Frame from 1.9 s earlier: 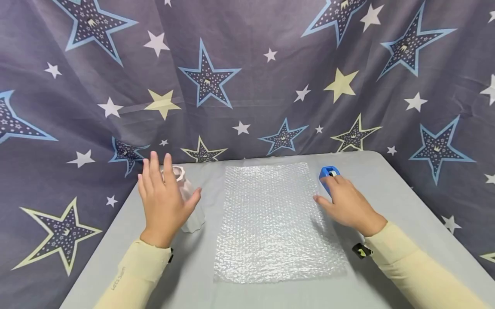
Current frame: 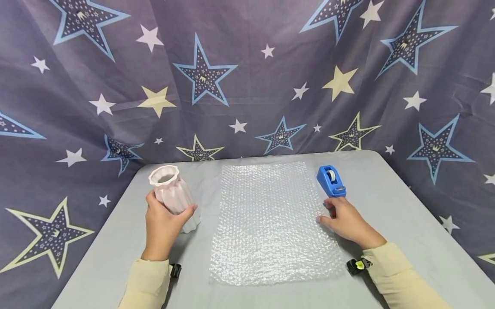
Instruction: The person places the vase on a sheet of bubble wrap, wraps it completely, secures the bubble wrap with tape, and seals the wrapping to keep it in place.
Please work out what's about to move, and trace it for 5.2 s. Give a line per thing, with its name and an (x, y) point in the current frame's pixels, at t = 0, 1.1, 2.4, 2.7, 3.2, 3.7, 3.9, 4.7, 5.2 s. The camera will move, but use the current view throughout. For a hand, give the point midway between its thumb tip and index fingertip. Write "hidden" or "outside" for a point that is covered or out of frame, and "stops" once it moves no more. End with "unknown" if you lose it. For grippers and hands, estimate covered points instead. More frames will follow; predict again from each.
white and pink ribbed vase: (176, 199) (180, 198) (201, 197) (207, 198) (222, 200) (236, 207) (242, 210) (262, 223) (268, 229)
left hand: (171, 197) (176, 198) (197, 197) (204, 197) (217, 199) (230, 207) (234, 210) (251, 221) (257, 227)

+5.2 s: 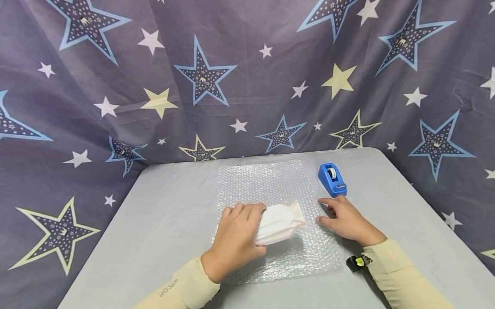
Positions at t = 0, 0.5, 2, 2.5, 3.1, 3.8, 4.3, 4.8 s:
white and pink ribbed vase: (268, 227) (275, 234) (282, 247) (282, 248) stops
left hand: (257, 224) (264, 232) (273, 247) (275, 252) (267, 251) (266, 248) (267, 251) (268, 251)
right hand: (311, 209) (311, 209) (311, 210) (311, 210) (312, 210) (308, 209) (285, 236) (282, 257)

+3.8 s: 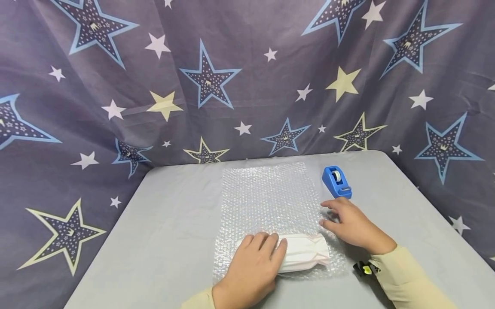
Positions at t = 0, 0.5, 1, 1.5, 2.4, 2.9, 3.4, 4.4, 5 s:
white and pink ribbed vase: (287, 253) (287, 253) (287, 254) (284, 254) (284, 250) (283, 250) (283, 248) (278, 246) (276, 245)
left hand: (270, 250) (272, 253) (273, 254) (271, 252) (267, 251) (266, 247) (266, 246) (267, 244) (266, 241)
right hand: (313, 212) (290, 239) (286, 260) (286, 252) (286, 248) (284, 248) (285, 245) (274, 248) (273, 242)

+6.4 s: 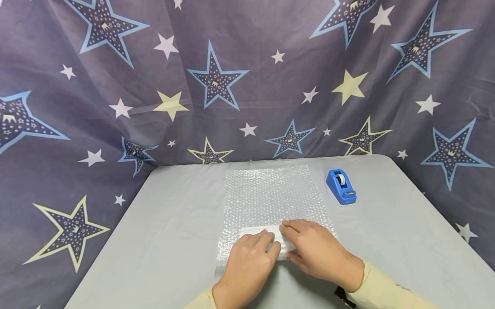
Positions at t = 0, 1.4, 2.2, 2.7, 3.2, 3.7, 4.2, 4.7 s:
left hand: (267, 245) (264, 241) (263, 240) (264, 239) (263, 237) (264, 234) (262, 233) (264, 229)
right hand: (278, 239) (280, 242) (279, 240) (277, 237) (277, 233) (277, 230) stops

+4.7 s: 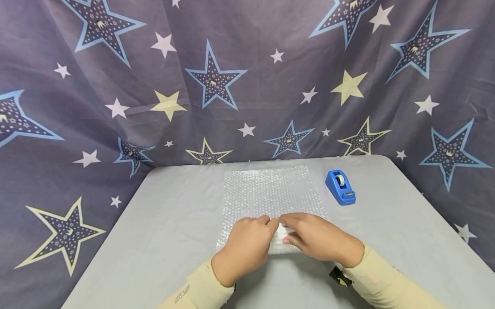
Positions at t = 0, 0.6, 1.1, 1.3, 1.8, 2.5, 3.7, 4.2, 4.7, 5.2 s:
right hand: (274, 229) (274, 227) (274, 226) (274, 226) (274, 225) (274, 224) (282, 229) (286, 235) stops

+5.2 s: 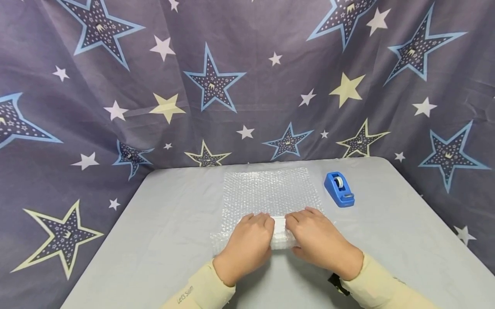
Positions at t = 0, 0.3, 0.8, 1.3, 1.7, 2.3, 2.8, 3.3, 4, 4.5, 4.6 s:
left hand: (260, 232) (261, 232) (261, 233) (260, 234) (259, 232) (258, 228) (258, 227) (258, 227) (260, 220) stops
right hand: (286, 236) (286, 235) (286, 235) (285, 234) (284, 233) (283, 231) (285, 229) (284, 225) (284, 219) stops

